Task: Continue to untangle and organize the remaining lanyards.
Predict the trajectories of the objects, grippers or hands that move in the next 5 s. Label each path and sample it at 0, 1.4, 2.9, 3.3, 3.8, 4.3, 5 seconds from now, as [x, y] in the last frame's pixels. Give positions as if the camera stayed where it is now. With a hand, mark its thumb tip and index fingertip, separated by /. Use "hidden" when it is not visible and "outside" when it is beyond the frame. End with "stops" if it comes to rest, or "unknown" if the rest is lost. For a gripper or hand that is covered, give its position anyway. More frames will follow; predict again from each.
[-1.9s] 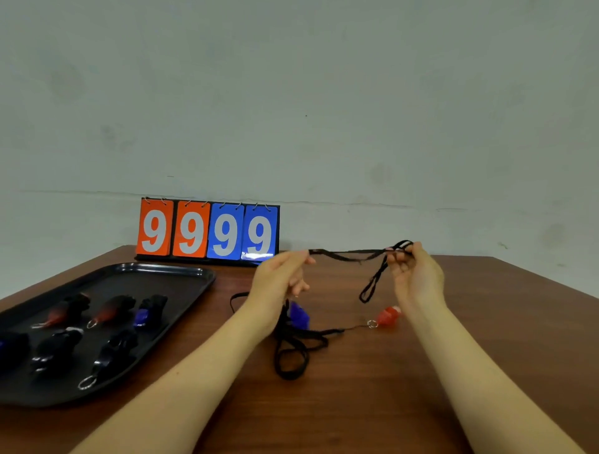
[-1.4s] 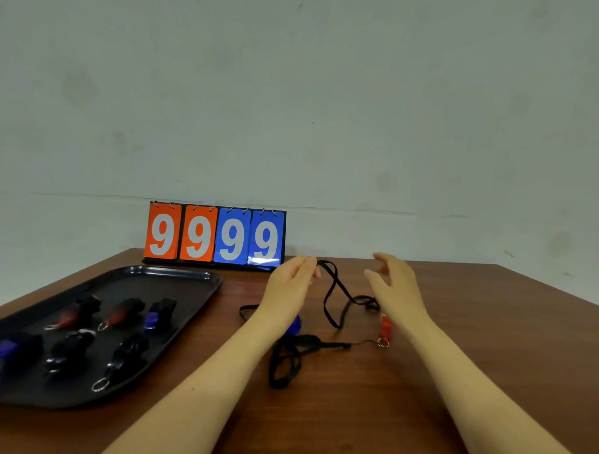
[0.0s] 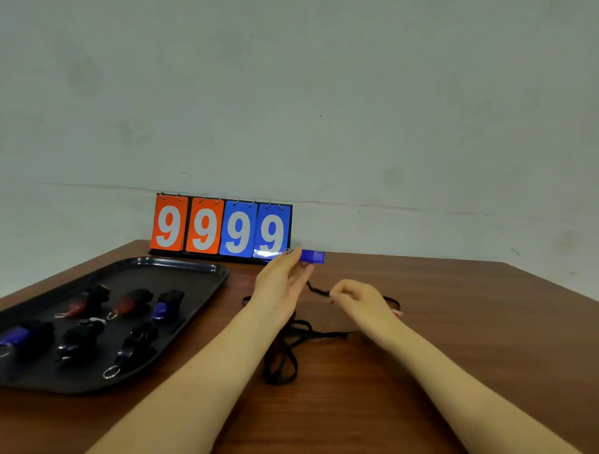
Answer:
blue whistle with black lanyard: [310, 256] [318, 274] [342, 279] [336, 272] [317, 278] [339, 268] [343, 294]
left hand: [303, 250]/[302, 248] [319, 261]/[322, 257] [327, 266]/[332, 258] [331, 271]/[330, 257] [326, 270]/[326, 264] [330, 261]/[337, 255] [345, 283]/[349, 276]
right hand: [332, 290]/[326, 303] [331, 279]/[323, 291] [342, 265]/[335, 282] [341, 274]/[334, 286] [330, 281]/[325, 298] [345, 270]/[345, 292] [343, 266]/[348, 293]

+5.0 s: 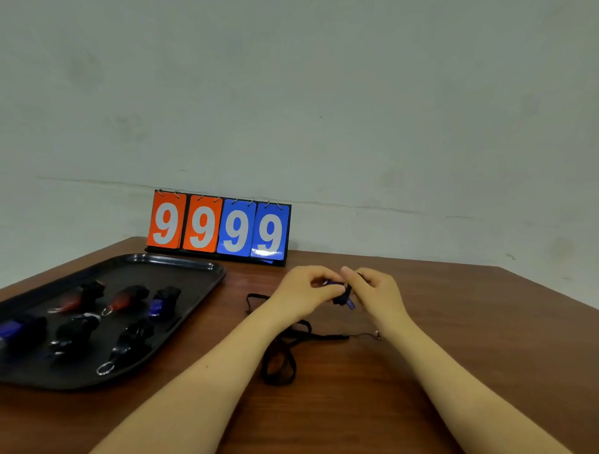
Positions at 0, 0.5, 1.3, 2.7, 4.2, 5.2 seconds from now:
blue whistle with black lanyard: [342, 294] [340, 270] [324, 280] [330, 270] [324, 284] [328, 277]
left hand: [343, 284]/[348, 276] [331, 263]/[340, 262] [321, 268]/[322, 264] [332, 260]/[339, 274] [325, 265]/[331, 292] [330, 266]/[330, 280]
right hand: [342, 267]/[347, 293] [345, 268]/[342, 292] [334, 278]/[336, 287] [337, 275]/[335, 283] [333, 276]/[327, 271] [338, 269]/[331, 271]

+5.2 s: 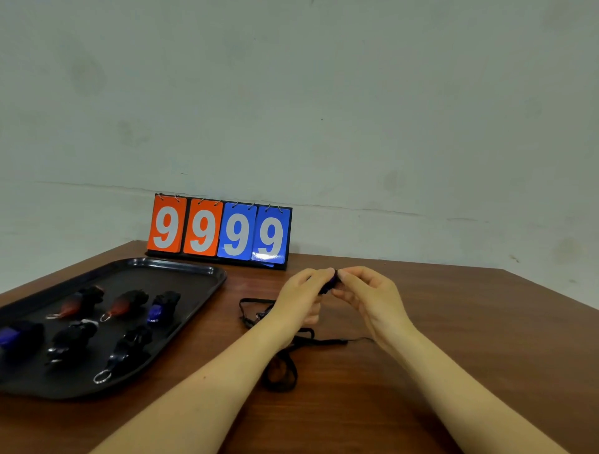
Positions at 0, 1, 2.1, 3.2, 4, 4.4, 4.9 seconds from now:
blue whistle with black lanyard: [329, 282] [332, 285] [330, 284] [327, 282] [325, 276] [325, 278] [353, 277]
left hand: [331, 270]/[331, 285] [336, 276]/[336, 290] [329, 275]/[332, 285] [325, 274]/[327, 284] [324, 259]/[334, 283] [319, 262]/[344, 281] [308, 265]/[318, 270]
right hand: [340, 273]/[332, 275] [341, 274]/[335, 275] [340, 280]/[333, 279] [340, 276]/[331, 284] [336, 270]/[327, 261] [323, 280]/[322, 266] [350, 273]/[354, 262]

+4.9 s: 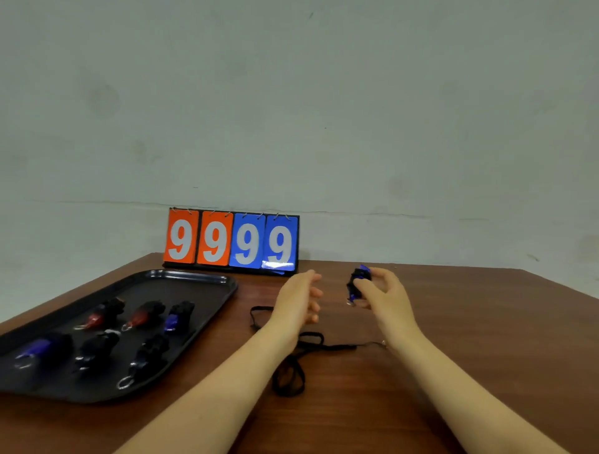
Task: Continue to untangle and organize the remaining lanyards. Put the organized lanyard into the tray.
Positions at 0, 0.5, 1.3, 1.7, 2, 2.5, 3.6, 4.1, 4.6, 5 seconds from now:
blue whistle with black lanyard: [359, 283] [270, 299] [144, 289] stops
black whistle with black lanyard: [296, 348] [296, 348] [296, 348] [296, 348] [296, 348] [296, 348] [289, 292] [302, 287] [287, 258] [294, 246]
left hand: [314, 273]/[324, 277] [132, 264]/[133, 280] [17, 324]/[24, 333] [15, 322]/[20, 333] [20, 310]/[28, 313] [248, 328]/[259, 323] [285, 294]/[281, 296] [294, 286]/[299, 288] [279, 258]/[286, 261] [281, 255]/[292, 252]
right hand: [356, 279]/[360, 267] [260, 288]/[257, 285] [130, 285]/[141, 286] [131, 271]/[144, 279] [170, 255]/[176, 260] [311, 311]/[296, 311] [321, 301]/[312, 302] [301, 292]/[307, 313] [342, 301]/[343, 290] [288, 303]/[295, 328]

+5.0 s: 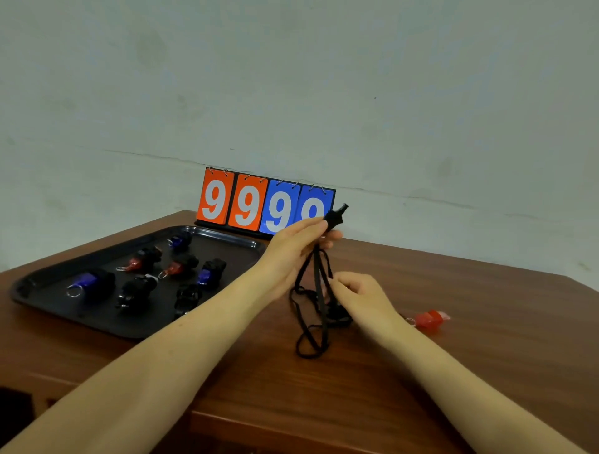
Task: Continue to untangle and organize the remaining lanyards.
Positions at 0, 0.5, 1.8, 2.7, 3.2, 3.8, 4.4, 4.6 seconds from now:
black whistle with black lanyard: [334, 218] [288, 207] [316, 209] [276, 213] [288, 208] [286, 215] [304, 222] [317, 217]
left hand: [322, 225]/[333, 223] [284, 215]/[291, 213] [306, 210]/[317, 210] [273, 210]/[275, 216] [281, 210]/[289, 215] [280, 213]/[282, 223] [297, 223]/[302, 228] [310, 222]/[318, 224]
right hand: [324, 274]/[327, 300] [410, 267]/[395, 269] [306, 306]/[314, 295] [397, 248]/[379, 258] [369, 253]/[361, 256] [414, 221]/[413, 240] [430, 257]/[422, 276] [389, 267]/[405, 240]

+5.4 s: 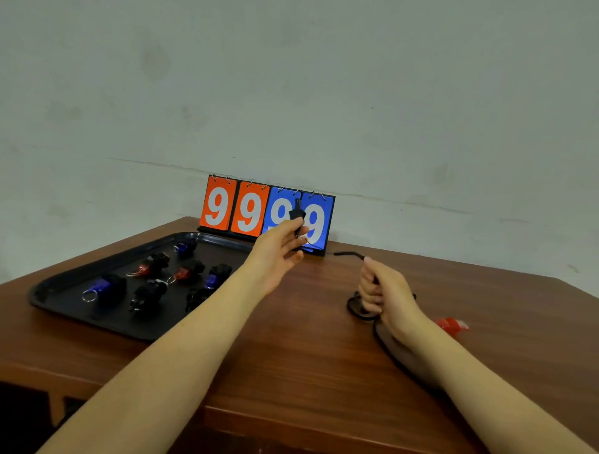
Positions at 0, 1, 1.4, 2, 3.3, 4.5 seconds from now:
black whistle with black lanyard: [297, 214] [332, 252] [332, 274] [350, 265] [343, 260] [343, 264]
left hand: [301, 221]/[307, 221] [325, 248]/[328, 236] [329, 266]/[334, 258] [342, 261]/[350, 253] [336, 256]/[340, 247] [334, 257]/[340, 250]
right hand: [360, 262]/[370, 281] [369, 277]/[360, 288] [358, 262]/[343, 272] [342, 276]/[334, 295] [344, 275]/[342, 302] [348, 277]/[342, 291]

